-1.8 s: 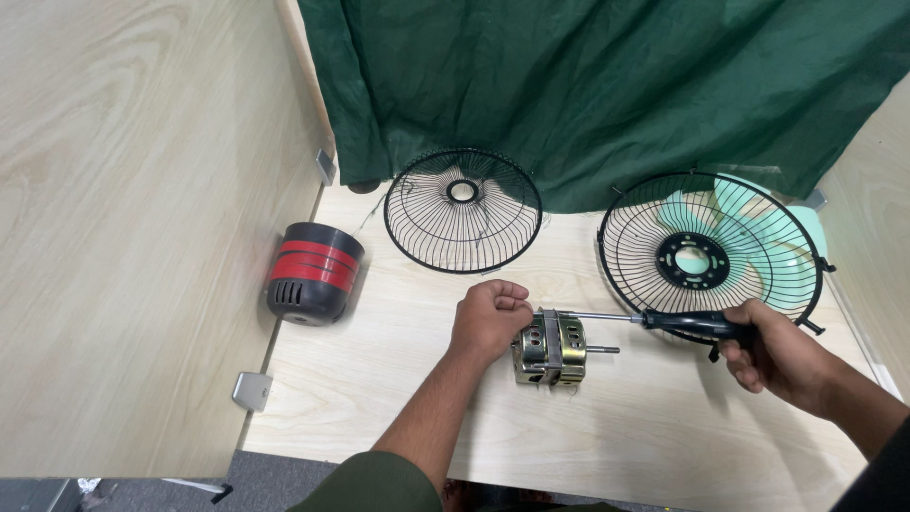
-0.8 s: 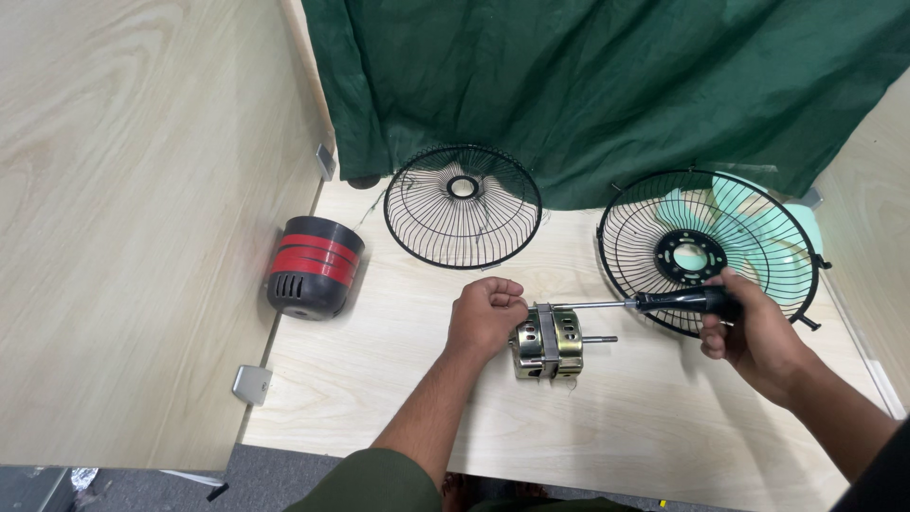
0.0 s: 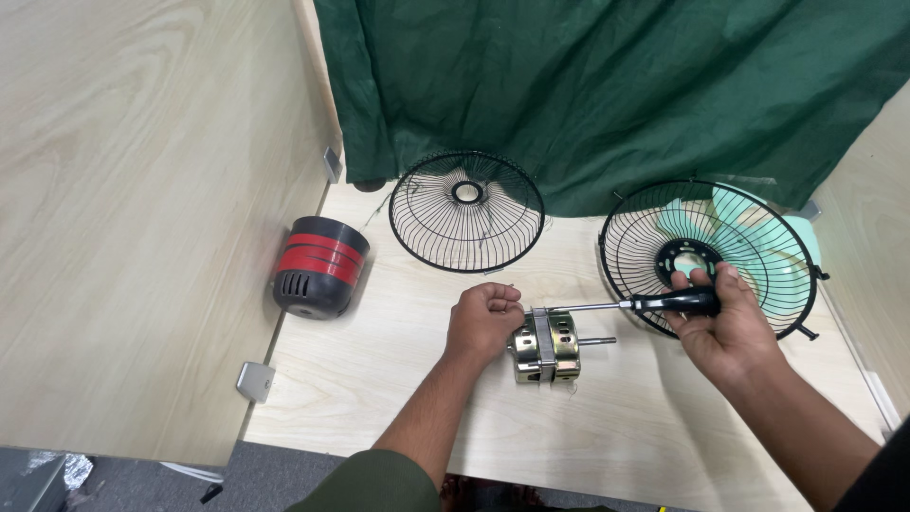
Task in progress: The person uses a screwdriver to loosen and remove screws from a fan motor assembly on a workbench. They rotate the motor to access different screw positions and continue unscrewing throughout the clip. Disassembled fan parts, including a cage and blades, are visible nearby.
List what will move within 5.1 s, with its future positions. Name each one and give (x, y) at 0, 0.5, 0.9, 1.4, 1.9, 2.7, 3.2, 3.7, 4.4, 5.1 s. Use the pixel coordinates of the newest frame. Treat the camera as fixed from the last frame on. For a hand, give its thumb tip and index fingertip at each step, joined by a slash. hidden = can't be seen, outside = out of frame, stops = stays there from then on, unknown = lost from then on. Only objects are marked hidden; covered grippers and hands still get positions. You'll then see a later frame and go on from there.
black-handled screwdriver: (653, 303) (654, 297) (650, 288) (646, 284) (644, 283) (650, 292) (652, 293) (646, 289) (645, 284) (632, 287)
right hand: (733, 268)/(716, 270) (711, 277)/(739, 287) (709, 274)/(742, 271) (708, 258)/(738, 266) (726, 266)/(711, 243) (729, 269)/(716, 247) (699, 246)/(699, 262) (725, 275)/(702, 252) (732, 263)/(707, 243) (704, 255)/(692, 262)

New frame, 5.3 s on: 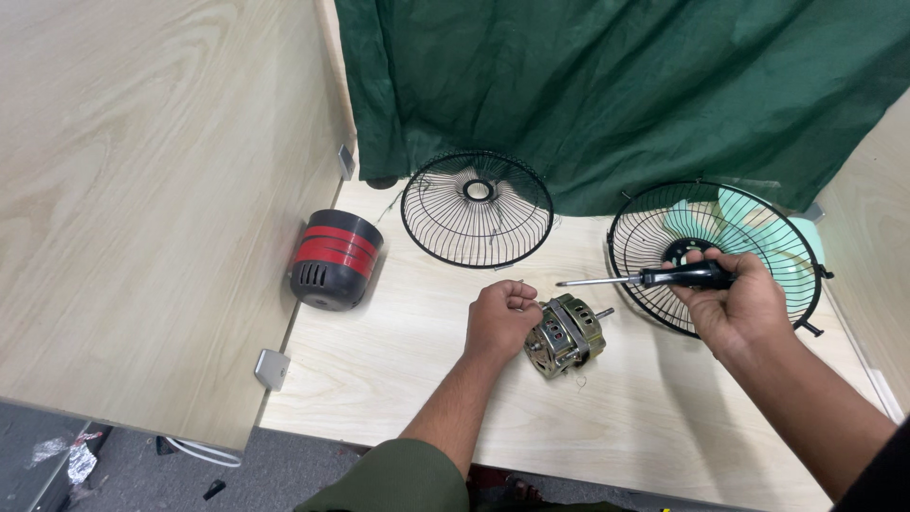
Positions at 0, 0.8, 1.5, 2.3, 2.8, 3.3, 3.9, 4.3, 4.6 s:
right hand: (725, 261)/(717, 254) (726, 271)/(739, 267) (735, 259)/(729, 261) (726, 271)/(728, 271) (725, 272)/(724, 276) (730, 270)/(723, 272) (726, 262)/(732, 264) (733, 261)/(720, 277) (735, 256)/(735, 267)

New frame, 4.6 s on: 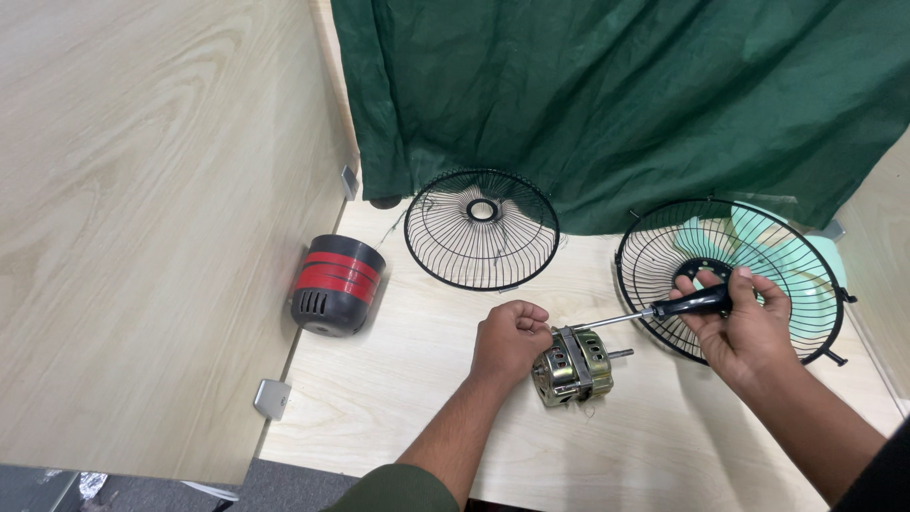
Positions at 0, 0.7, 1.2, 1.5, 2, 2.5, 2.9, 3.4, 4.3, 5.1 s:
black-handled screwdriver: (670, 307) (669, 308) (669, 311) (668, 310) (666, 303) (672, 312) (678, 334) (674, 325) (673, 338) (671, 339)
right hand: (743, 275)/(744, 286) (735, 285)/(749, 286) (737, 278)/(741, 296) (758, 273)/(738, 282) (735, 279)/(741, 286) (740, 290)/(743, 291) (744, 345)/(729, 325) (737, 330)/(730, 314) (732, 357)/(729, 339) (724, 352)/(742, 347)

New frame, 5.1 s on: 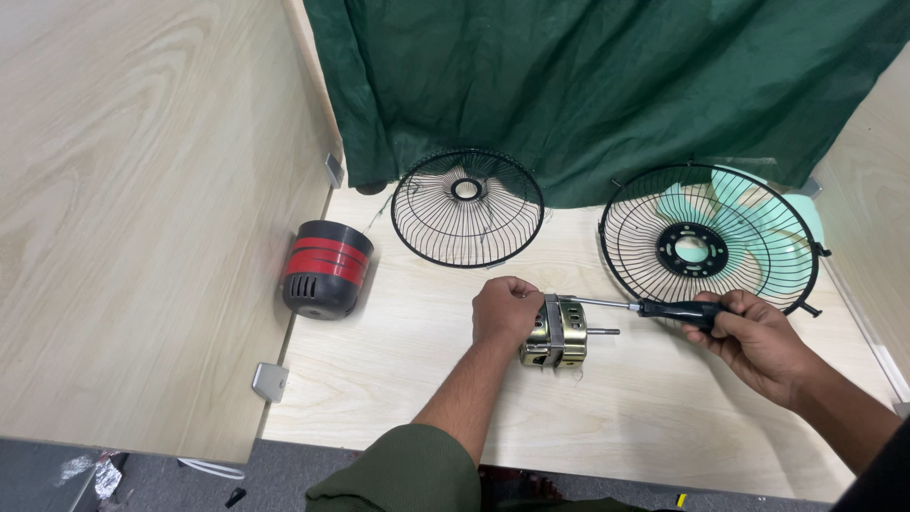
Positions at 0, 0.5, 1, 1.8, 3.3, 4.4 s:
right hand: (713, 318)/(730, 312) (721, 309)/(711, 287) (720, 308)/(710, 300) (731, 319)/(727, 307) (730, 295)/(722, 293) (718, 273)/(725, 300)

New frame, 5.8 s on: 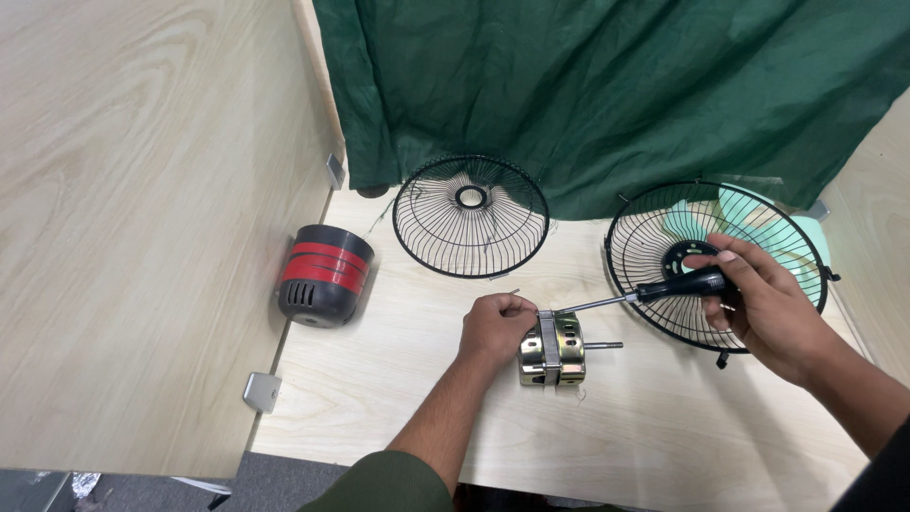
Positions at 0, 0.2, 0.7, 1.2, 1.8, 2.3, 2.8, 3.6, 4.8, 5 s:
right hand: (733, 254)/(708, 247) (733, 246)/(723, 252) (727, 264)/(728, 273) (743, 278)/(724, 263) (746, 235)/(725, 259) (722, 249)/(703, 261) (719, 252)/(707, 261) (717, 284)/(701, 267) (711, 252)/(709, 269) (716, 240)/(715, 248)

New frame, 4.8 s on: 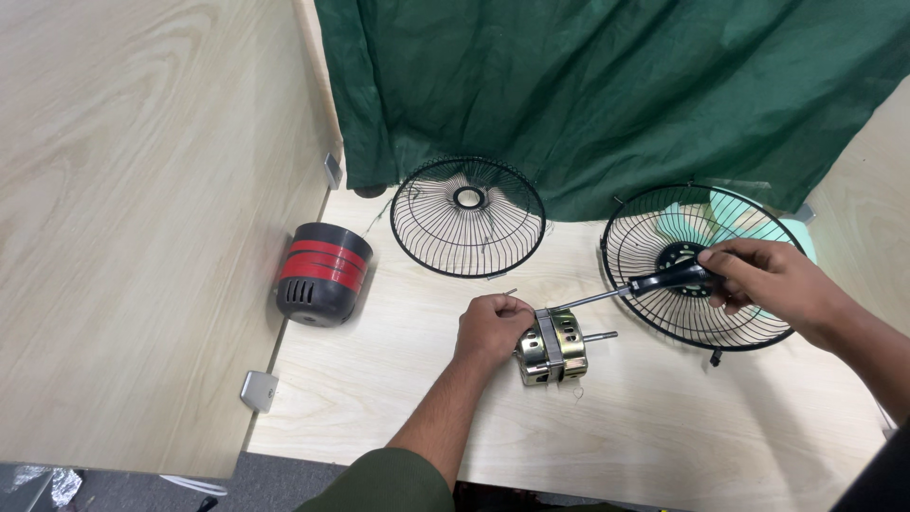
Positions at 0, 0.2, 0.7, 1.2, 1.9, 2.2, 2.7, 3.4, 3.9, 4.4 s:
right hand: (704, 254)/(701, 271) (709, 242)/(708, 250) (727, 237)/(728, 286) (718, 237)/(722, 270) (713, 234)/(715, 276) (709, 222)/(721, 243) (703, 234)/(704, 248) (711, 226)/(693, 224) (706, 230)/(697, 246) (699, 226)/(691, 248)

